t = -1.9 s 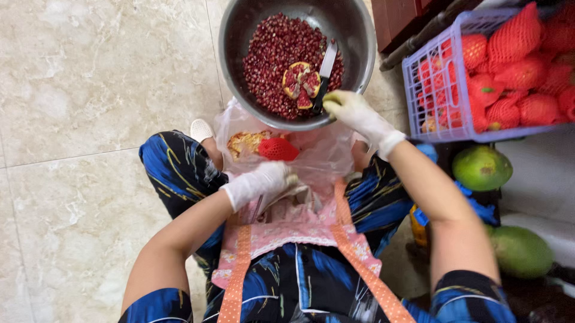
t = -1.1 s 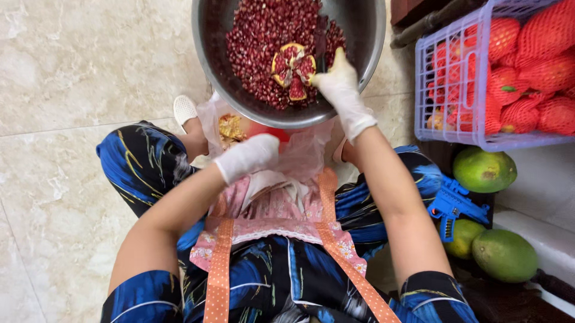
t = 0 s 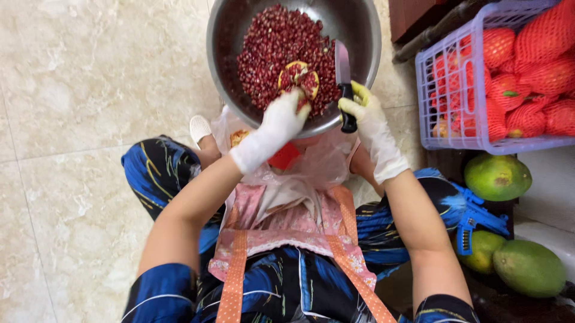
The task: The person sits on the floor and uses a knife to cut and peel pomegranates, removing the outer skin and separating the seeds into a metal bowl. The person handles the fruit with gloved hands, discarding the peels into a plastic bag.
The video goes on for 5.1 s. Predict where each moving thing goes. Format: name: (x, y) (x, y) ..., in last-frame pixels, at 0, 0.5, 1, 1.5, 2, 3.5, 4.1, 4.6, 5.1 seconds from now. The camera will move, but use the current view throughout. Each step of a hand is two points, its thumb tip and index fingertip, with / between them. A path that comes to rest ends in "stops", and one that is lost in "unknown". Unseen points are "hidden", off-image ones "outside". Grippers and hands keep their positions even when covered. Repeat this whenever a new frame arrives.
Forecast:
black-handled knife: (345, 85) (353, 87) (326, 81) (291, 74) (313, 74) (294, 84) (322, 66) (295, 76) (275, 99)
split-open pomegranate: (298, 83) (286, 72) (278, 74) (275, 75) (278, 72) (274, 70) (275, 71) (269, 80) (272, 78)
left hand: (309, 106)/(301, 97) (289, 63)/(281, 59) (264, 77)/(279, 75) (274, 73)/(284, 70) (274, 74)/(285, 69) (269, 73)/(280, 70) (278, 70)/(279, 70) (259, 67)/(274, 65) (260, 75)/(272, 78)
right hand: (341, 102)/(342, 83) (336, 101)/(335, 73) (323, 87)/(317, 81) (281, 107)/(277, 109) (292, 105)/(288, 111) (302, 105)/(296, 110) (309, 97)/(298, 102) (300, 100)/(294, 107) (285, 113)/(279, 120)

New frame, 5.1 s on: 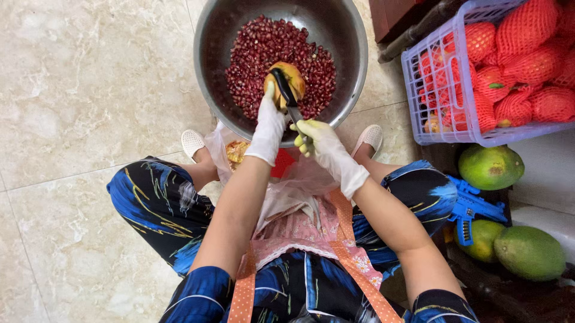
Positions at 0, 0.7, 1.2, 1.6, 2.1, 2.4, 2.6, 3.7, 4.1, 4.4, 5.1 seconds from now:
black-handled knife: (292, 106) (329, 84) (314, 90) (302, 107) (313, 99) (297, 104) (333, 85) (287, 107) (308, 83) (309, 102) (308, 97)
split-open pomegranate: (285, 84) (283, 78) (282, 80) (281, 80) (280, 81) (278, 83) (280, 81) (283, 88) (281, 81) (283, 81) (279, 73)
left hand: (270, 81)/(280, 82) (279, 85)/(286, 79) (283, 93)/(285, 85) (279, 79)/(283, 76) (277, 74)/(281, 71) (270, 85)/(278, 83) (274, 80)/(282, 78) (277, 87)/(281, 81) (277, 87)/(283, 81) (275, 81)/(280, 78) (276, 88)/(278, 66)
right hand: (302, 119)/(296, 126) (318, 117)/(311, 119) (318, 116)/(314, 116) (308, 120)/(304, 123) (308, 114)/(304, 117) (303, 119)/(299, 126) (303, 121)/(302, 124) (299, 119)/(296, 122) (312, 116)/(307, 120) (308, 122)/(303, 124) (315, 113)/(308, 120)

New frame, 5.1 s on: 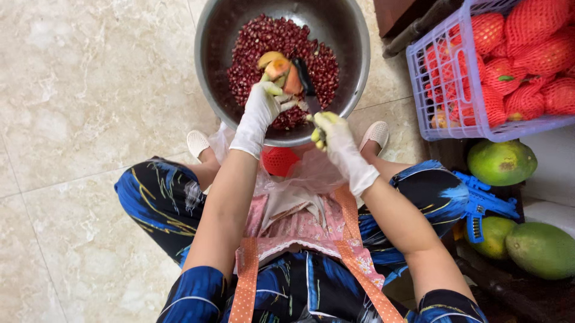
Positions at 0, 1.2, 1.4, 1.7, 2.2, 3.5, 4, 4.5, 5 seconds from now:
black-handled knife: (310, 96) (301, 106) (319, 85) (317, 92) (314, 81) (302, 107) (309, 91) (325, 59) (304, 63)
split-open pomegranate: (280, 73) (281, 73) (281, 73) (280, 69) (283, 84) (287, 78) (283, 78) (297, 81) (284, 90)
left hand: (277, 88)/(279, 66) (284, 78)/(287, 72) (278, 81)/(282, 77) (276, 75)/(281, 73) (271, 77)/(279, 71) (264, 73)/(279, 72) (275, 70)/(276, 73) (291, 68)/(301, 72) (297, 105)/(289, 81)
right hand: (317, 113)/(310, 120) (305, 127)/(297, 132) (312, 121)/(303, 125) (311, 119)/(304, 126) (322, 112)/(314, 117) (312, 127)/(305, 130) (320, 115)/(313, 117) (312, 94)/(318, 86) (306, 93)/(307, 86)

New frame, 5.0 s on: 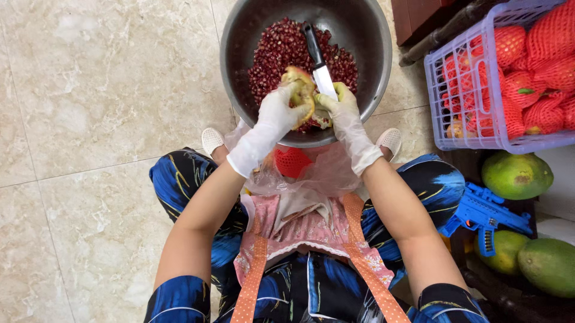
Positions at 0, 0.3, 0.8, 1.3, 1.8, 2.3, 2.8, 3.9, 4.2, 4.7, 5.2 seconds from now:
black-handled knife: (320, 66) (317, 67) (367, 46) (359, 105) (354, 105) (343, 120) (393, 100) (401, 79) (401, 70) (303, 108) (310, 99)
split-open pomegranate: (299, 92) (300, 98) (299, 91) (295, 88) (311, 93) (310, 89) (287, 104) (286, 156) stops
small pomegranate segment: (321, 118) (321, 118) (321, 118) (321, 118) (321, 118) (321, 118) (321, 118) (323, 111) (313, 95) (294, 80) (296, 76)
left hand: (310, 108)/(304, 84) (315, 108)/(297, 78) (293, 96)/(284, 70) (288, 98)/(274, 80) (309, 112)/(300, 90) (312, 116)/(296, 84) (270, 125)/(266, 101) (319, 124)/(338, 114) (312, 92)/(314, 81) (289, 68)/(303, 72) (287, 70)/(296, 65)
right hand: (320, 96)/(321, 90) (322, 95)/(320, 89) (359, 77)/(357, 73) (319, 94)/(327, 95) (323, 99)/(322, 98) (310, 112)/(319, 111) (352, 94)/(358, 94) (364, 100)/(377, 82) (370, 102)/(374, 92) (304, 125)/(303, 130) (307, 119)/(305, 118)

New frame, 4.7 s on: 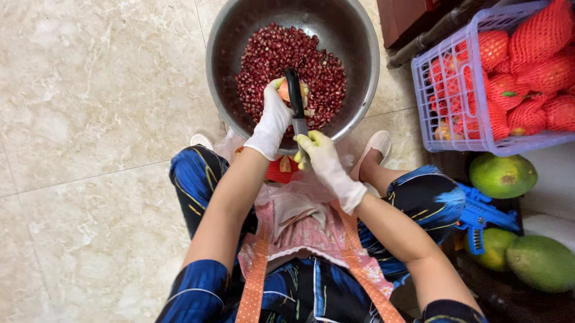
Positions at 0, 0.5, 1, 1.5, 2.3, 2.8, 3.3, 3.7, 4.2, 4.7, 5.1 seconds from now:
black-handled knife: (298, 117) (305, 108) (321, 102) (316, 98) (314, 101) (313, 90) (307, 100) (321, 103) (330, 82) (381, 90) (340, 66)
small pomegranate segment: (288, 91) (291, 86) (289, 85) (291, 85) (287, 81) (285, 78) (293, 72) (294, 69) (291, 75) (297, 75) (295, 145)
left hand: (281, 77)/(296, 80) (280, 79)/(289, 74) (273, 77)/(288, 74) (278, 78)/(287, 73) (273, 81)/(281, 78) (274, 76)/(285, 68) (289, 81)/(291, 53) (292, 85)/(285, 48) (291, 78)/(292, 62) (297, 92)/(298, 70) (286, 157)/(302, 141)
right hand: (300, 133)/(300, 138) (303, 128)/(301, 127) (304, 128)/(302, 131) (304, 130)/(301, 132) (301, 131)/(300, 132) (308, 126)/(302, 127) (310, 122)/(303, 127) (322, 118)/(316, 114) (329, 111)/(327, 108) (343, 101)/(355, 89) (344, 89)/(350, 81)

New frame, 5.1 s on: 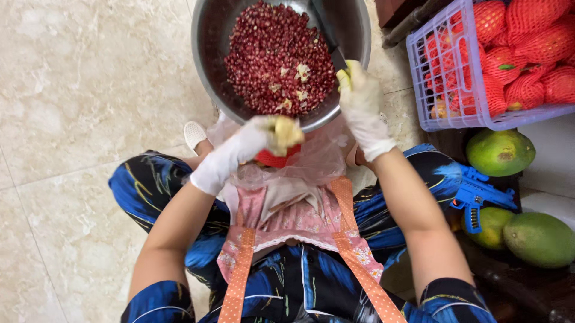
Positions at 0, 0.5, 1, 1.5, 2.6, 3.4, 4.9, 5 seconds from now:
small pomegranate segment: (287, 133) (263, 160) stops
left hand: (280, 145)/(296, 128) (270, 170)/(271, 171) (301, 88)/(306, 82) (303, 98)/(298, 90) (288, 141)/(291, 144) (279, 172)/(279, 159) (282, 101)/(279, 95) (286, 98)/(285, 94)
right hand: (339, 72)/(346, 64) (371, 44)/(369, 12) (355, 55)/(350, 30) (306, 86)/(304, 81) (309, 102)/(311, 91) (318, 86)/(320, 83) (296, 96)/(295, 89) (291, 103)/(292, 95)

